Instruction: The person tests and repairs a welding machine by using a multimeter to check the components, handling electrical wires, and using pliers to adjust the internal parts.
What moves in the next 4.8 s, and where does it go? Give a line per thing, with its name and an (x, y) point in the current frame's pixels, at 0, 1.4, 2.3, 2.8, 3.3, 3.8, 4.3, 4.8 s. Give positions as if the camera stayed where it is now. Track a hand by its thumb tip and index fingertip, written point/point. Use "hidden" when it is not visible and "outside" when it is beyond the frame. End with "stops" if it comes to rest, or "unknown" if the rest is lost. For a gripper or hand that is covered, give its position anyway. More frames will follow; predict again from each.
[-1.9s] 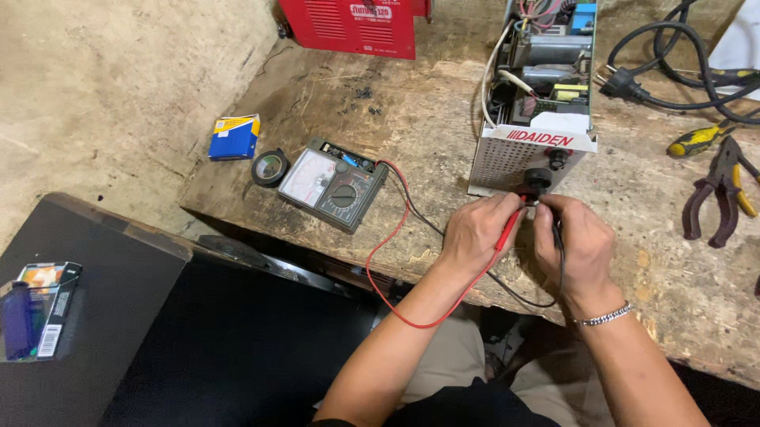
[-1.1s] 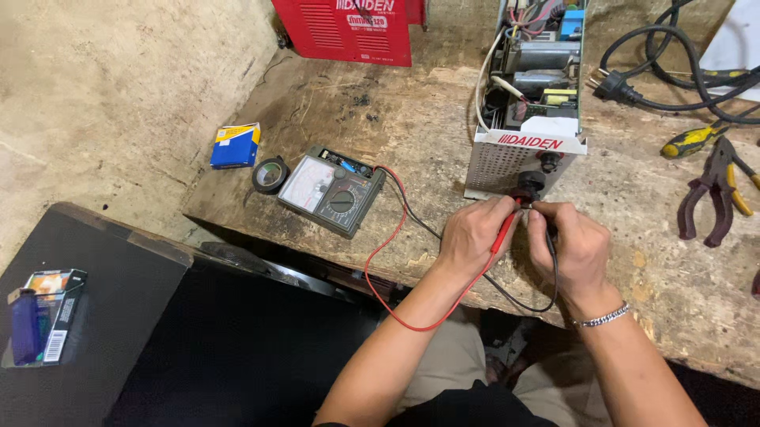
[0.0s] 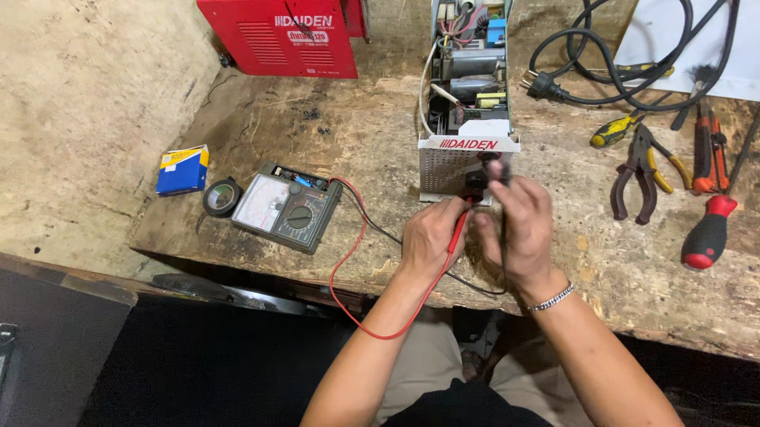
black multimeter probe: (505, 196) (498, 233) (502, 237) (493, 231) stops
right hand: (476, 214)/(490, 182) (486, 206)/(483, 204) (482, 225)/(483, 218) (479, 225)/(481, 216) (479, 224)/(486, 219) (480, 222)/(486, 220) (480, 223)/(491, 223) (479, 223)/(492, 223)

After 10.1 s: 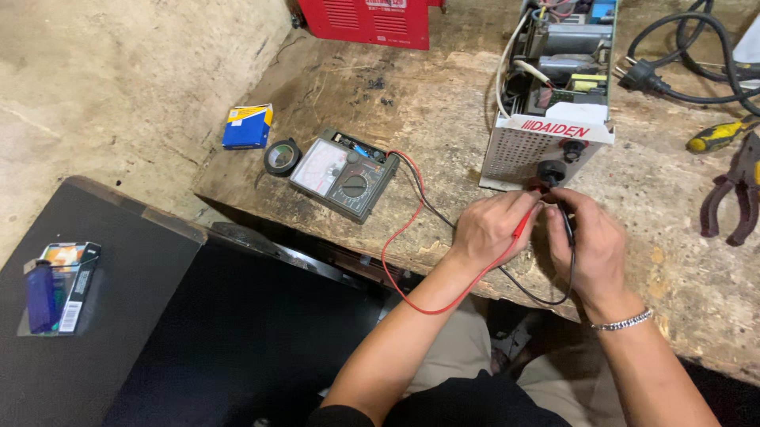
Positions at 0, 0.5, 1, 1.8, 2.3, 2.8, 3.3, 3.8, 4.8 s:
red multimeter probe: (524, 223) (523, 223) (522, 225) (519, 224) (524, 223) (523, 225) (524, 220) (488, 212) (499, 199)
black multimeter probe: (568, 228) (567, 228) (566, 227) (556, 231) (555, 226) (555, 225) (555, 230) (636, 114) (594, 146)
left hand: (537, 204)/(537, 196) (536, 205)/(537, 198) (534, 206)/(536, 198) (536, 208)/(546, 193) (541, 206)/(550, 187) (539, 210)/(551, 192) (542, 206)/(557, 182) (508, 197)/(516, 174) (517, 189)/(515, 171)
right hand: (552, 209)/(557, 193) (553, 209)/(559, 192) (552, 212)/(558, 194) (545, 214)/(545, 207) (543, 214)/(543, 205) (545, 215)/(546, 205) (549, 216)/(545, 210) (671, 100)/(682, 74) (664, 110)/(643, 103)

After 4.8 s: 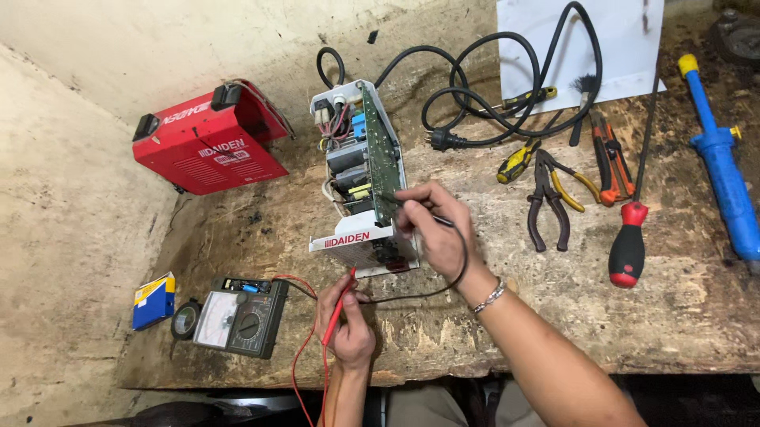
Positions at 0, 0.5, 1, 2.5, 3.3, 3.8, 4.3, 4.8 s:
black multimeter probe: (425, 213) (427, 212) (425, 213) (449, 232) stops
opened white welding machine: (362, 180) (362, 180) (362, 180) (362, 180) (350, 179) (344, 173) stops
orange and black utility knife: (609, 158) (609, 158) (609, 158) hidden (448, 179) (408, 201) (403, 200) (397, 211)
right hand: (410, 202)/(399, 199) (410, 208)/(401, 204) (413, 205)/(403, 205) (575, 130)/(593, 113) (367, 193)/(355, 190) (325, 206)/(320, 203) (319, 208)/(316, 207) (317, 208)/(312, 206)

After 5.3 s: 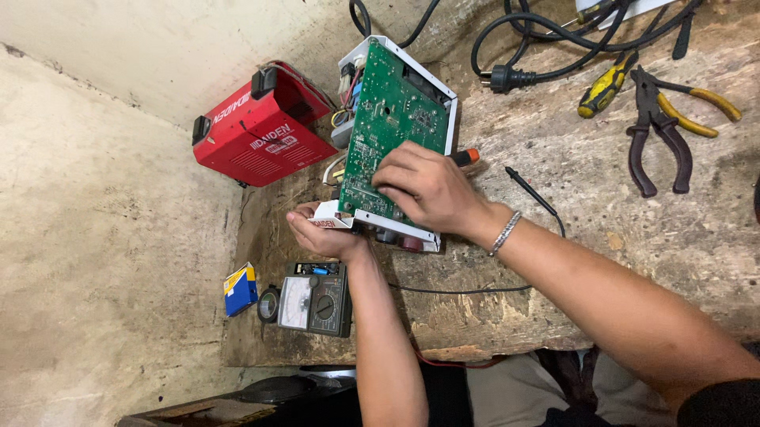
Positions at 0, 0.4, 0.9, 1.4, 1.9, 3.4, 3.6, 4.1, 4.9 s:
opened white welding machine: (392, 145) (393, 144) (392, 149) (383, 141) (385, 147) (384, 150) (383, 146) (399, 154) (414, 148)
orange and black utility knife: (461, 158) (462, 175) (460, 174) (462, 177) (627, 108) stops
small black brush: (684, 31) (684, 31) (684, 31) (684, 31) outside (343, 112) (315, 196) (312, 141) (455, 198)
left hand: (291, 214)/(312, 224) (290, 214)/(312, 226) (287, 215)/(311, 225) (285, 213)/(311, 211) (284, 222)/(307, 213) (279, 216)/(305, 216) (279, 217)/(305, 217) (283, 219)/(313, 223) (307, 222)/(338, 230)
right hand: (379, 186)/(375, 186) (375, 188)/(374, 188) (374, 193)/(371, 193) (375, 192)/(374, 190) (693, 25)/(706, 19) (369, 116)/(364, 116) (351, 179)/(345, 179) (329, 118)/(327, 130) (444, 181)/(451, 208)

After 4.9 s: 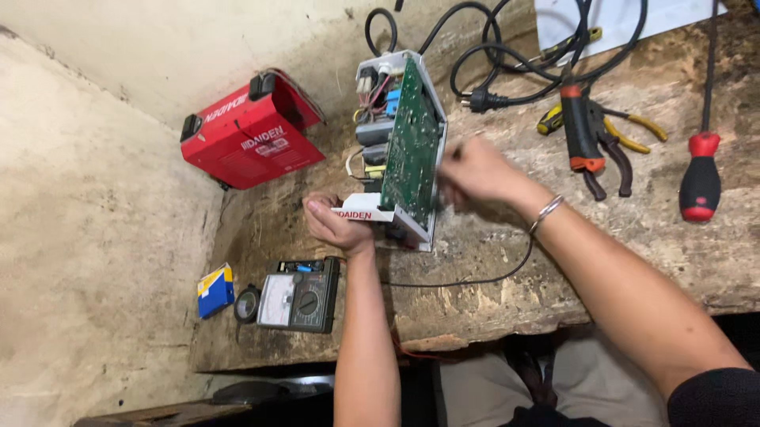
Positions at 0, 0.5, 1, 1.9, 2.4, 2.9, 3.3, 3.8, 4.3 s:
opened white welding machine: (398, 154) (395, 151) (370, 150) (355, 156) (361, 153) (370, 154) (368, 159) (366, 165) (415, 141)
small black brush: (449, 166) (432, 157) (418, 125) (405, 111) (400, 124) (397, 186) (404, 213) (446, 238) (454, 283)
left hand: (304, 203)/(332, 213) (305, 204)/(331, 214) (303, 202)/(330, 211) (306, 204)/(332, 207) (306, 201)/(331, 210) (304, 201)/(329, 210) (302, 203)/(327, 210) (336, 218)/(329, 200) (432, 120)/(400, 137)
right hand: (432, 169)/(437, 193) (421, 168)/(434, 187) (433, 119)/(443, 124) (426, 114)/(435, 115) (419, 129)/(433, 143) (412, 195)/(419, 215) (420, 223)/(426, 232) (477, 242)/(469, 234) (469, 266)/(462, 250)

